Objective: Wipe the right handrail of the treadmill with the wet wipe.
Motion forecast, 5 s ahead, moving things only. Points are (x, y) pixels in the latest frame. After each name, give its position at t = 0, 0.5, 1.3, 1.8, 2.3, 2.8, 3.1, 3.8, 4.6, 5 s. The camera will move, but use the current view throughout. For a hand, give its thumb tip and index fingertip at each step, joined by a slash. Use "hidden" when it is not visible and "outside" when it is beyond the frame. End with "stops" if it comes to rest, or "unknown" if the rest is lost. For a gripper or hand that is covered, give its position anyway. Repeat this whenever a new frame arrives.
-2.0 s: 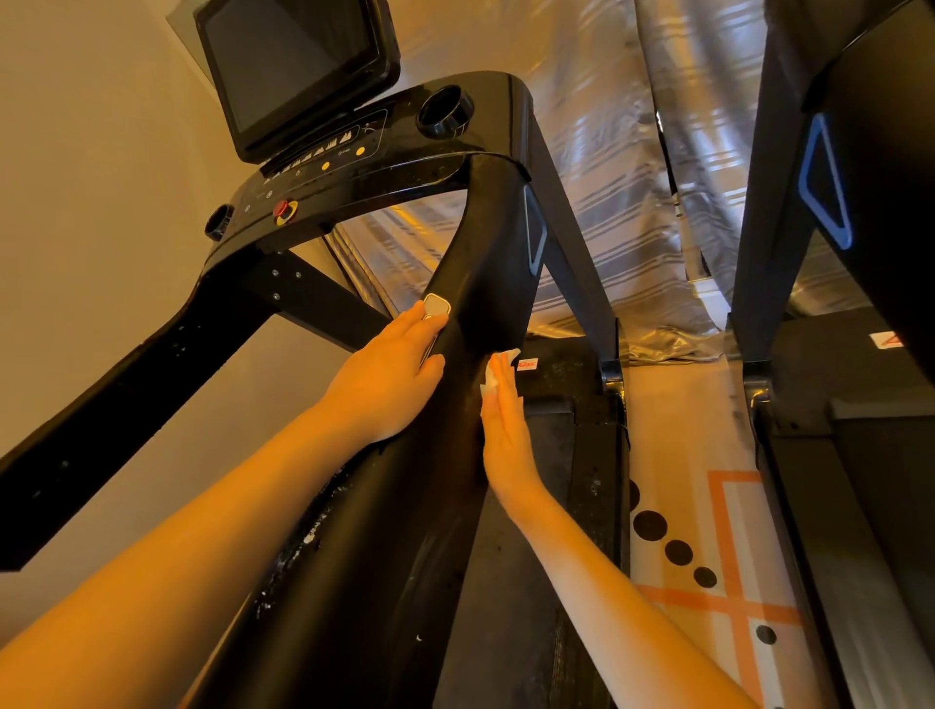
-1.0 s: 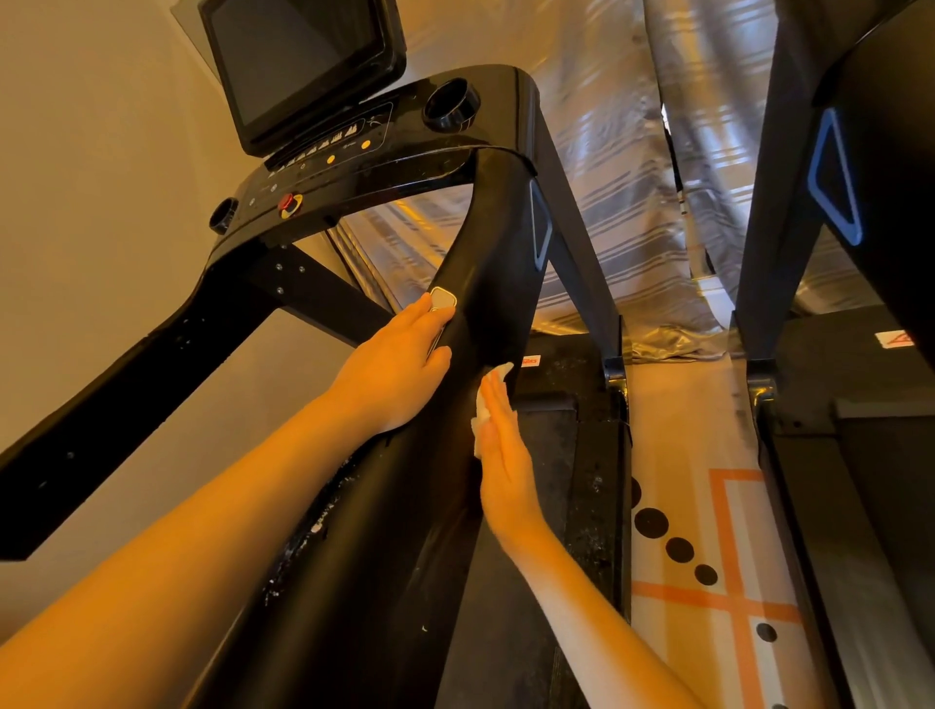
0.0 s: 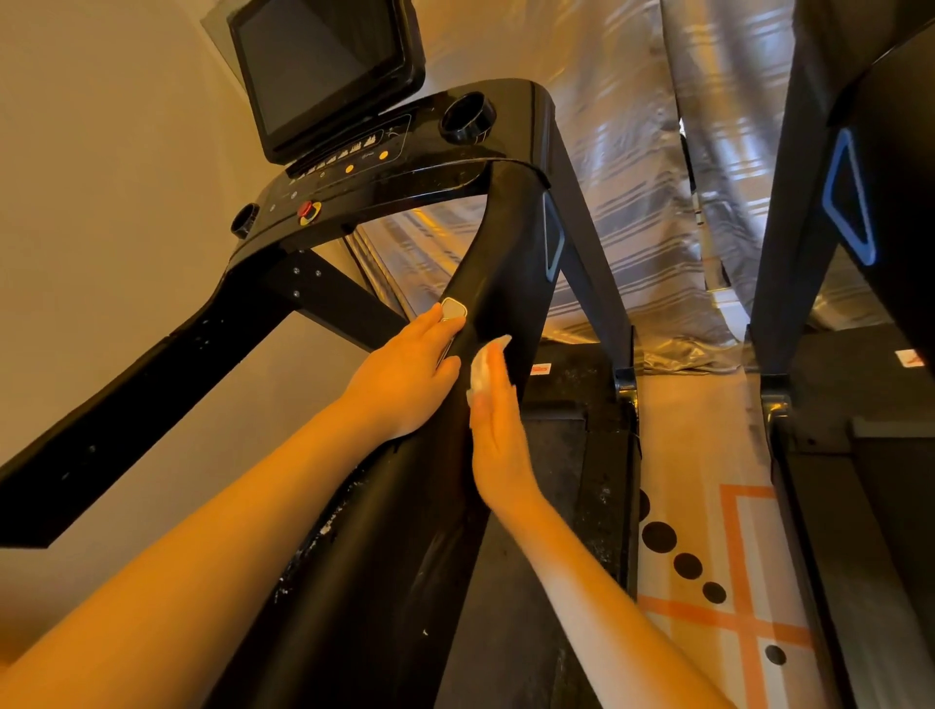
white wet wipe: (482, 367) (476, 353) (451, 320) (434, 322) (411, 350) (394, 375) (405, 355) (396, 375) (379, 420) (369, 417)
left hand: (458, 352)/(463, 306) (443, 417)/(444, 353) (438, 413)/(439, 348) (436, 421)/(429, 353) (391, 495)/(380, 415) (374, 505)/(369, 428) (369, 510)/(365, 428) (368, 509)/(362, 431) (350, 545)/(349, 459) (346, 547)/(351, 467)
right hand: (475, 381)/(499, 338) (470, 373)/(477, 326) (455, 349)/(446, 315) (438, 348)/(413, 326) (419, 374)/(401, 352) (406, 392)/(385, 372) (416, 358)/(395, 354) (409, 371)/(386, 374) (395, 457)/(364, 418) (376, 438)/(357, 417)

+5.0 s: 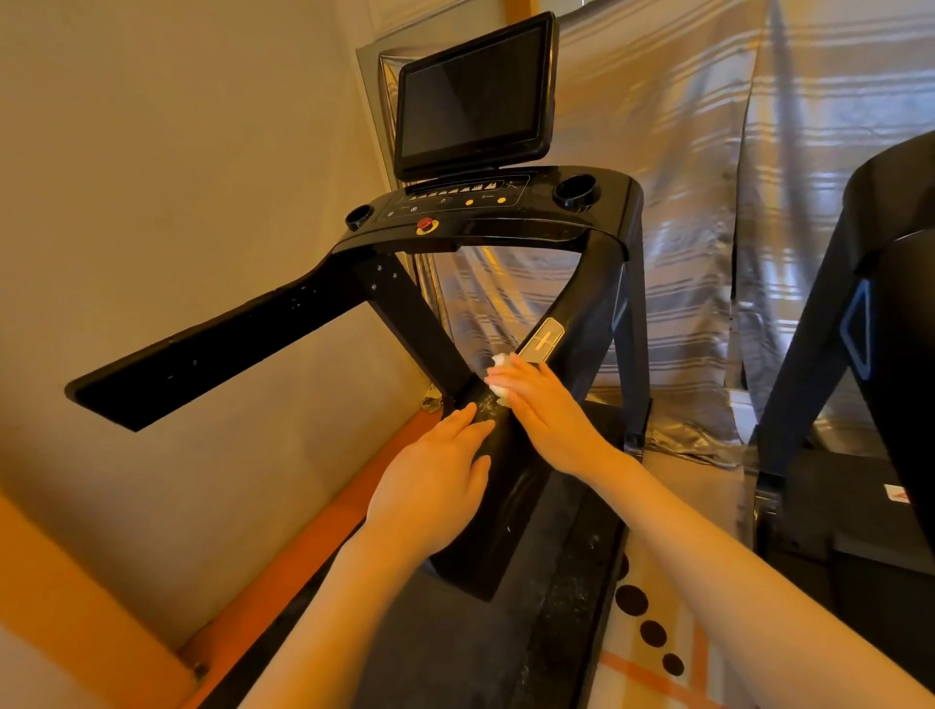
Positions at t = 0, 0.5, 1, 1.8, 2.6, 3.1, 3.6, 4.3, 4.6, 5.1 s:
white wet wipe: (500, 376) (499, 377) (528, 428) (532, 442) (559, 443) (540, 471) (530, 481) (503, 513) (496, 522) (513, 540)
right hand: (508, 389)/(485, 376) (508, 389)/(484, 371) (518, 449)/(538, 402) (516, 460)/(548, 419) (553, 449)/(566, 435) (546, 470)/(555, 451) (522, 492)/(547, 457) (492, 533)/(518, 489) (486, 541)/(508, 497) (491, 559)/(526, 517)

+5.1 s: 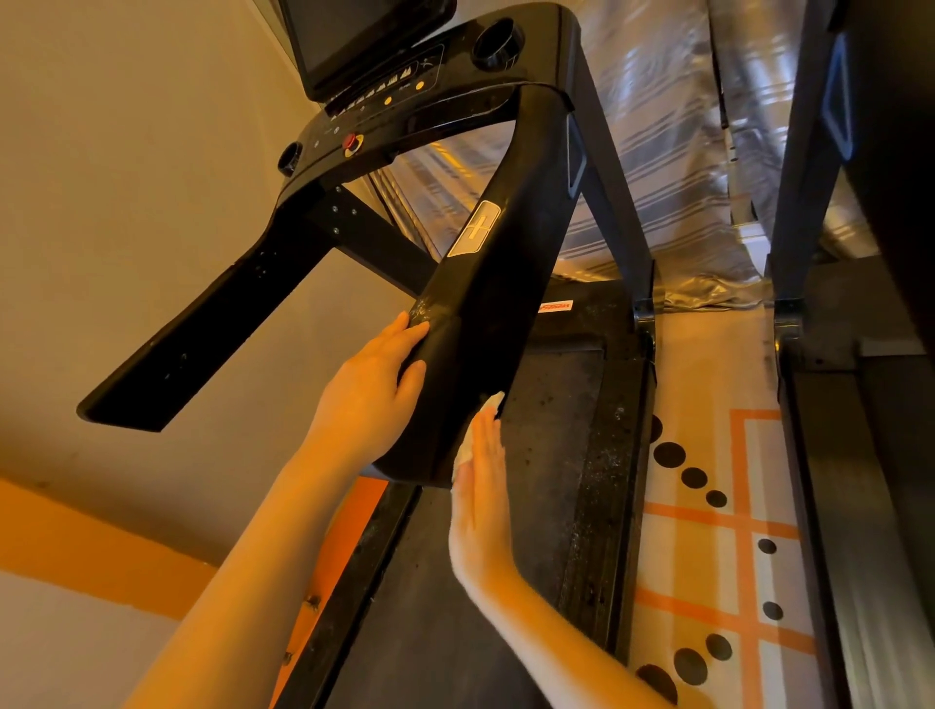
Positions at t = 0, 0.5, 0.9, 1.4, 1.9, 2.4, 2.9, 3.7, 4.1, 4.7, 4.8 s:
white wet wipe: (473, 431) (443, 444) (449, 345) (435, 307) (446, 309) (455, 310) (448, 314) (430, 337) (419, 363) (440, 320) (441, 318)
left hand: (422, 353)/(428, 311) (412, 365)/(424, 321) (410, 364)/(422, 322) (416, 360)/(413, 313) (432, 320)/(449, 301) (456, 314)/(475, 284) (439, 313)/(446, 286) (447, 326)/(433, 316) (420, 346)/(423, 342) (443, 322)/(455, 283) (442, 321)/(455, 282)
right hand: (458, 454)/(480, 407) (428, 470)/(450, 412) (446, 364)/(454, 322) (430, 299)/(425, 269) (450, 314)/(441, 267) (477, 290)/(456, 252) (463, 292)/(441, 263) (464, 298)/(439, 265) (467, 298)/(446, 267) stops

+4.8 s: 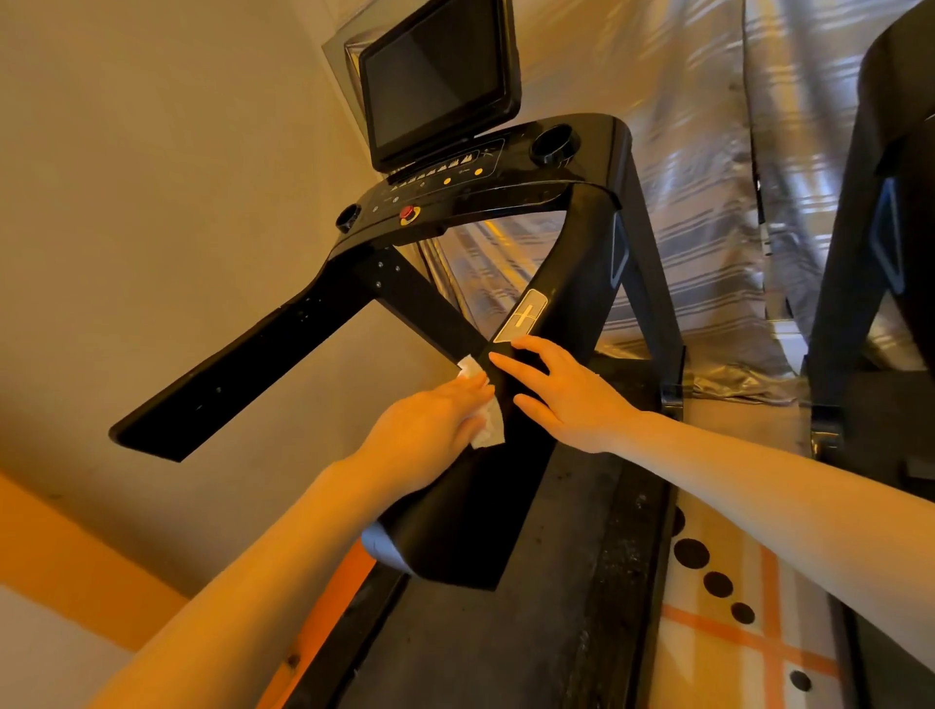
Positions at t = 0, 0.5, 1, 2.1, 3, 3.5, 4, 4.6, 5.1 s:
white wet wipe: (484, 406) (480, 433) (459, 436) (484, 387) (439, 456) (442, 448) (447, 454) (458, 493) (441, 546)
left hand: (485, 410)/(501, 371) (483, 439)/(503, 402) (453, 428)/(463, 403) (503, 433)/(503, 382) (438, 470)/(462, 458) (434, 454)/(452, 417) (441, 470)/(464, 437) (446, 513)/(472, 492) (448, 537)/(473, 517)
right hand: (515, 391)/(497, 350) (514, 392)/(498, 351) (513, 392)/(495, 351) (514, 392)/(498, 352) (501, 448)/(501, 401) (499, 480)/(500, 425) (502, 482)/(502, 426) (503, 487)/(504, 431) (501, 499)/(506, 437)

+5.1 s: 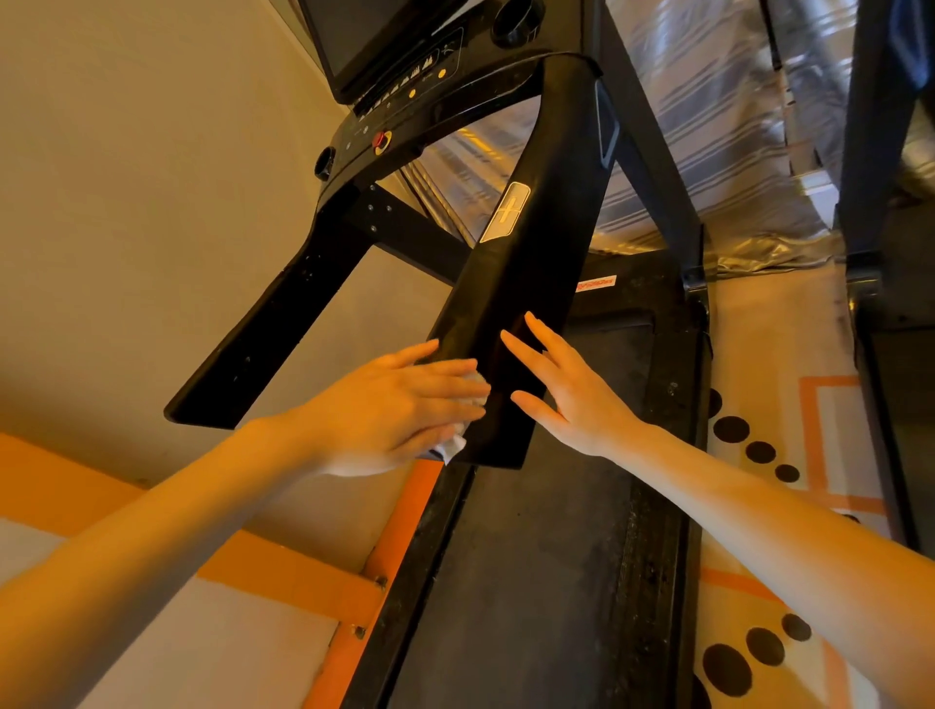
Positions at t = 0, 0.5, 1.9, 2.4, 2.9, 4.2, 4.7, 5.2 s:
white wet wipe: (457, 431) (478, 430) (414, 450) (440, 462) (464, 462) (413, 448) (355, 451) (322, 465)
left hand: (459, 420)/(484, 404) (471, 426)/(477, 390) (415, 449)/(360, 432) (448, 455)/(386, 465) (474, 454)/(419, 466) (416, 446)/(366, 432) (356, 456)/(345, 422) (339, 482)/(320, 450)
right hand: (511, 387)/(506, 329) (513, 393)/(506, 335) (456, 386)/(412, 363) (454, 395)/(408, 376) (457, 396)/(410, 377) (436, 392)/(407, 372) (372, 359)/(379, 353) (360, 364)/(371, 347)

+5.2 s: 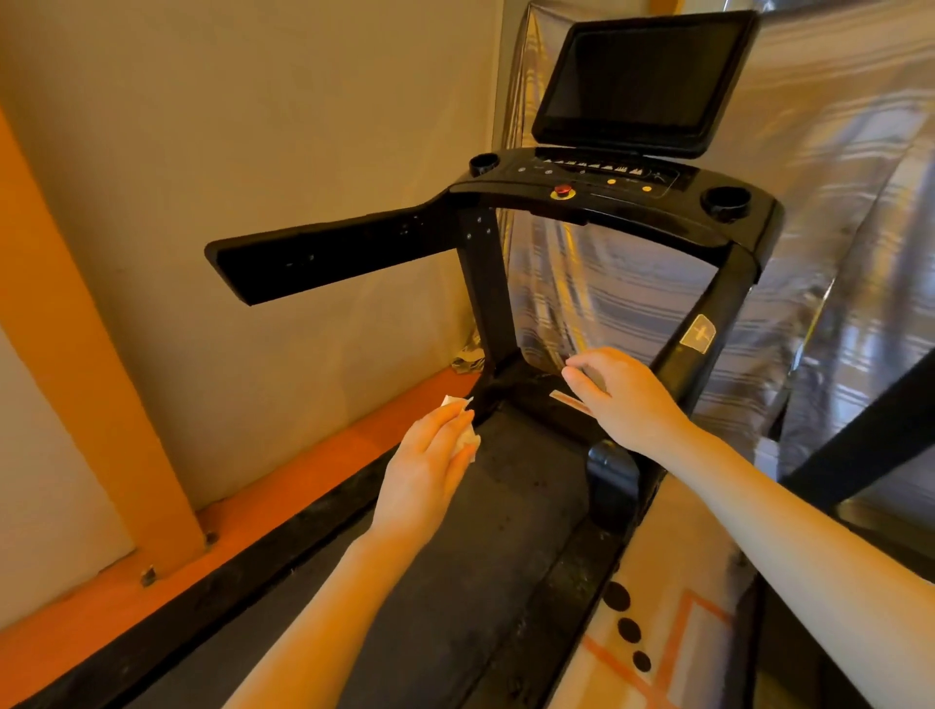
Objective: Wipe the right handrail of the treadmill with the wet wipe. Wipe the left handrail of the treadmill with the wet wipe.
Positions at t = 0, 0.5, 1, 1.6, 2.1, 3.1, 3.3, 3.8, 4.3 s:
white wet wipe: (462, 424) (499, 337) (516, 254) (608, 199) (661, 217) (696, 283) (708, 285) (712, 285) (713, 300)
left hand: (472, 449)/(466, 409) (503, 368)/(502, 325) (513, 266)/(519, 244) (608, 203)/(621, 193) (659, 218)/(675, 213) (691, 284)/(705, 270) (703, 286)/(718, 274) (708, 300)/(723, 281) (705, 313)/(721, 295)
right hand: (566, 368)/(563, 357) (575, 337)/(579, 321) (576, 288)/(589, 277) (655, 256)/(685, 244) (680, 274)/(717, 269) (688, 326)/(719, 292) (699, 332)/(721, 291) stops

